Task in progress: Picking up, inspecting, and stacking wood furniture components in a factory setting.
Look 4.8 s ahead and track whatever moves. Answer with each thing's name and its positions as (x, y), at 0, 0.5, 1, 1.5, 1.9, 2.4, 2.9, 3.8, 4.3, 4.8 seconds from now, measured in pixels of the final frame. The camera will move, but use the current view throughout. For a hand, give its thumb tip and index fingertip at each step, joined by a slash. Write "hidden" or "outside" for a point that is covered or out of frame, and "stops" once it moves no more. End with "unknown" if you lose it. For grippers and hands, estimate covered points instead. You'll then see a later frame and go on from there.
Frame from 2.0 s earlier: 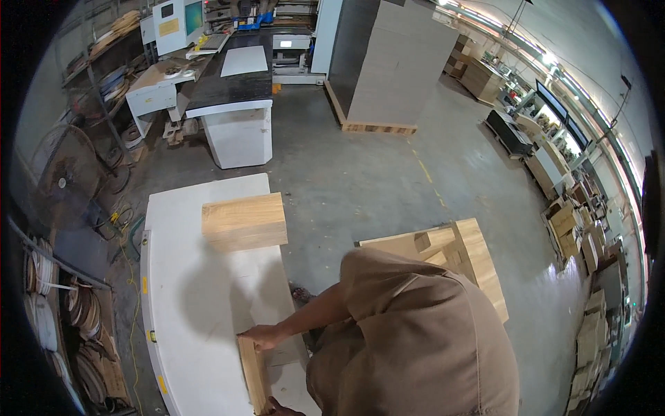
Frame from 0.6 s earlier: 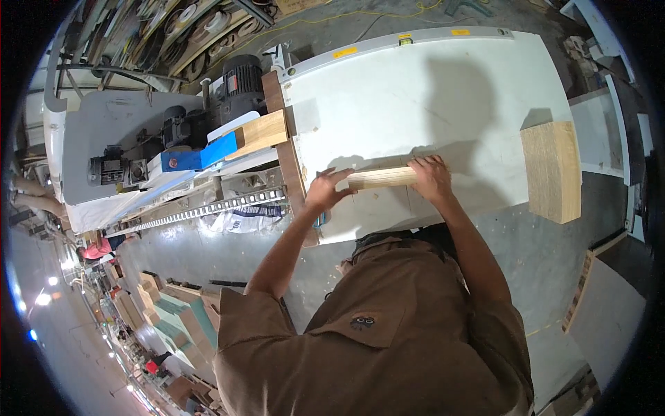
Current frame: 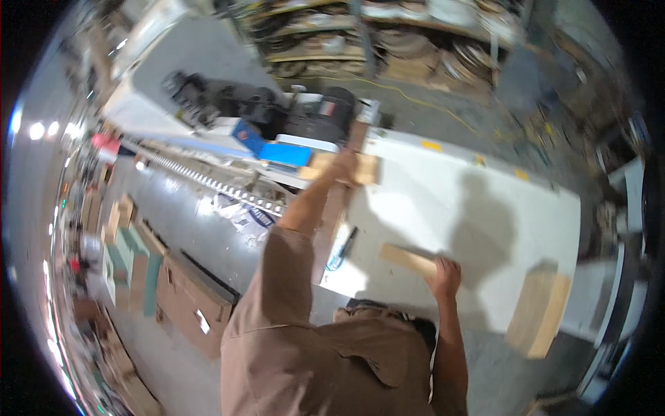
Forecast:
thin bundle of oak-look boards: (412, 261) (417, 253) (421, 259) (423, 259) (422, 260) (419, 260) (423, 275) (458, 293) (432, 278) (415, 272)
single oak-look board: (341, 167) (410, 228) hidden hidden hidden hidden hidden hidden hidden hidden
left hand: (327, 181)/(328, 153) (440, 248)/(442, 229) (405, 263)/(395, 229) (402, 265)/(382, 232) (397, 268)/(382, 233) (380, 260)/(382, 237) (394, 258)/(389, 255) (447, 254)/(432, 262) (393, 254)/(390, 255) (378, 267)/(382, 246)
right hand: (418, 267)/(424, 252) (428, 272)/(442, 247) (439, 278)/(450, 253) (447, 281)/(468, 259) (447, 282)/(469, 258) (454, 281)/(461, 256) (463, 303)/(466, 289) (489, 321)/(476, 320) (471, 290)/(464, 288) (450, 293)/(462, 271)

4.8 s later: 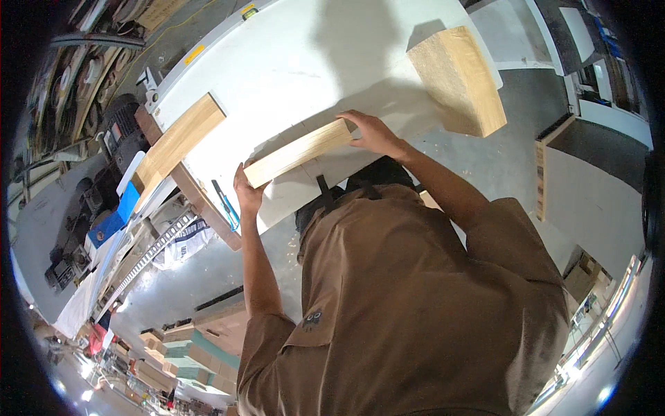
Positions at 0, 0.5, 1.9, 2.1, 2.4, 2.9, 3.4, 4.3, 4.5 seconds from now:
single oak-look board: (183, 134) (183, 134) (294, 109) (298, 118) hidden hidden hidden hidden hidden
single oak-look board: (142, 187) (142, 187) (142, 187) (142, 187) (142, 187) (164, 147) (265, 121) hidden hidden
left hand: (270, 178)/(254, 161) (274, 176)/(248, 160) (277, 128)/(270, 100) (279, 128)/(279, 123) (270, 147)/(270, 143) (172, 169)/(151, 134) (276, 117)/(267, 89) (250, 172)/(242, 154) (253, 168)/(244, 150)
right hand: (349, 141)/(339, 114) (344, 144)/(344, 112) (316, 152)/(308, 135) (317, 149)/(305, 129) (313, 146)/(298, 124) (319, 150)/(305, 125) (312, 145)/(298, 123) (329, 152)/(342, 99) (332, 152)/(347, 99)

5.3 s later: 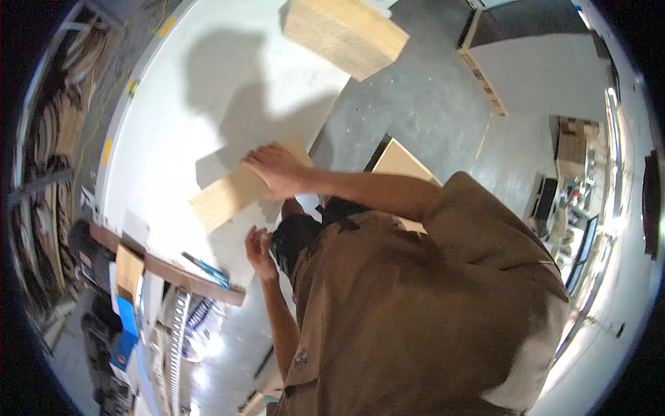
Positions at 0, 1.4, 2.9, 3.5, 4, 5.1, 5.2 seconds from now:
thin bundle of oak-look boards: (247, 186) (465, 224) (447, 202) (449, 201) (449, 201) (452, 204) (453, 205)
low stack of oak-look boards: hidden (426, 213) (426, 213) (419, 208) (410, 195) (431, 209) (431, 209)
left hand: (263, 235)/(256, 226) (455, 207)/(446, 201) (442, 191)/(435, 187) (412, 185)/(403, 185) (405, 196)/(403, 194) (441, 205)/(457, 196) (441, 206)/(458, 197)
right hand: (262, 194)/(245, 160) (464, 225)/(450, 222) (449, 205)/(440, 203) (421, 212)/(414, 220) (421, 203)/(413, 205) (429, 214)/(422, 213) (430, 215)/(422, 213)

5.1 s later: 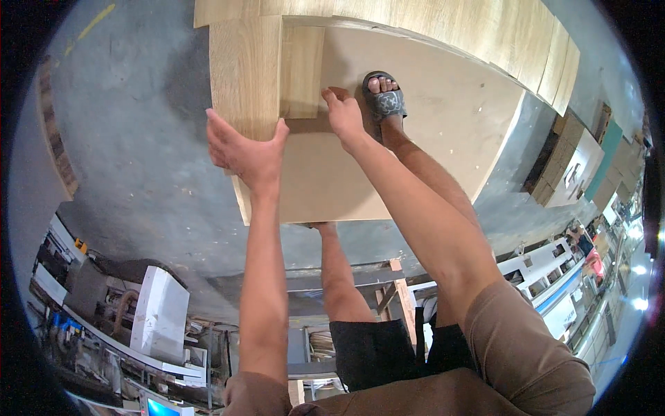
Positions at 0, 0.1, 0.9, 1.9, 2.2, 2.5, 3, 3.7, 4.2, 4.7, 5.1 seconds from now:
thin bundle of oak-look boards: (245, 83) (245, 82) (301, 74) stops
tall stack of oak-look boards: (291, 389) (291, 389) (291, 389) (291, 389) (291, 389) (291, 389) (291, 389) (297, 383) (300, 386) (315, 391) (365, 397)
low stack of oak-look boards: (301, 73) (301, 73) (304, 94) (281, 174) hidden hidden hidden hidden hidden hidden hidden
left hand: (281, 121)/(209, 110) (281, 124)/(207, 117) (313, 126)/(302, 139) (331, 245)/(336, 235) (294, 332)/(297, 322) (308, 347)/(301, 338) (303, 350)/(285, 345) (314, 362)/(305, 353) (325, 366)/(312, 356) (337, 355)/(327, 347) (395, 372)/(381, 369)
right hand: (324, 92)/(328, 93) (325, 86)/(328, 87) (311, 76)/(326, 64) (391, 205)/(383, 194) (264, 330)/(264, 316) (235, 350)/(236, 342) (260, 383)/(262, 374) (306, 367)/(299, 355) (296, 364)/(295, 353) (331, 378)/(331, 367) (363, 374)/(364, 362)

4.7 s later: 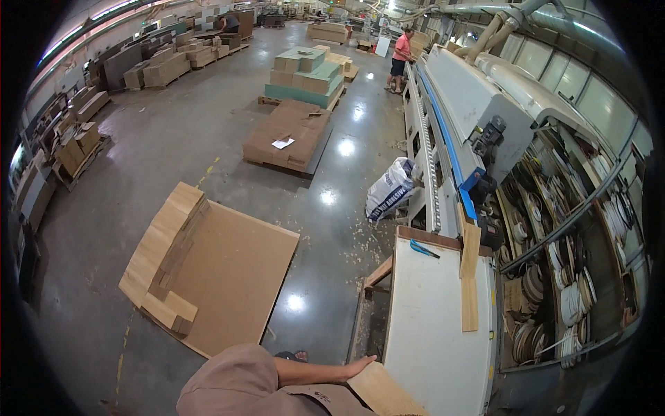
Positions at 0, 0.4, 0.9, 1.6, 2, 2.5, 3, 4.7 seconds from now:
tall stack of oak-look boards: (387, 393) (388, 327) (353, 213) (356, 119) (364, 99) (367, 81) (374, 68) (375, 49)
left hand: (372, 355)/(374, 364) (374, 288)/(382, 305) (311, 203)/(322, 216) (329, 120)/(338, 130) (339, 108)/(345, 115) (338, 91)/(344, 96) (359, 71)/(364, 75) (357, 54)/(358, 57)
right hand: (436, 368)/(415, 366) (428, 325)/(406, 324) (388, 236)/(369, 241) (391, 156)/(383, 158) (386, 121)/(375, 126) (379, 95)/(373, 100) (392, 85)/(385, 88) (382, 53)/(379, 54)

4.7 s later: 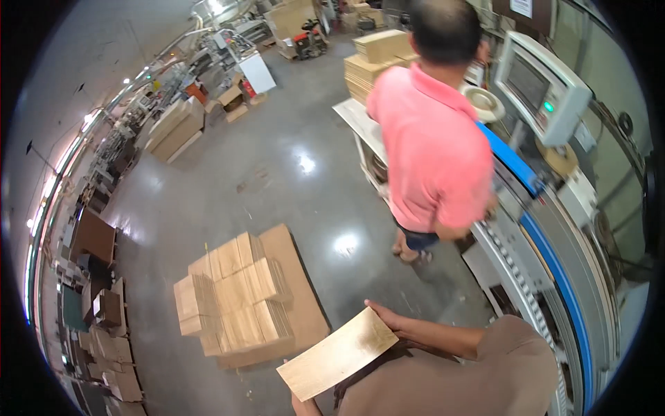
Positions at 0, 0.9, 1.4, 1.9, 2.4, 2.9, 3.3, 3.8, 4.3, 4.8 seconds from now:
tall stack of oak-look boards: (338, 355) (316, 145) (339, 121) (351, 127) (358, 129) (364, 120) (364, 120) hidden hidden hidden
left hand: (295, 378)/(309, 376) (279, 166)/(291, 171) (313, 132)/(326, 139) (330, 132)/(344, 141) (336, 135)/(342, 146) (339, 147)/(342, 150) (316, 211)/(335, 214) (461, 88)/(437, 63) (499, 315)/(498, 317) (505, 405)/(505, 400)
right hand: (365, 299)/(357, 317) (356, 141)/(344, 155) (379, 131)/(367, 142) (392, 133)/(387, 143) (394, 156)/(392, 162) (355, 245)/(355, 243) (417, 298)/(416, 300) (344, 374)/(342, 376) (413, 414)/(411, 411) outside

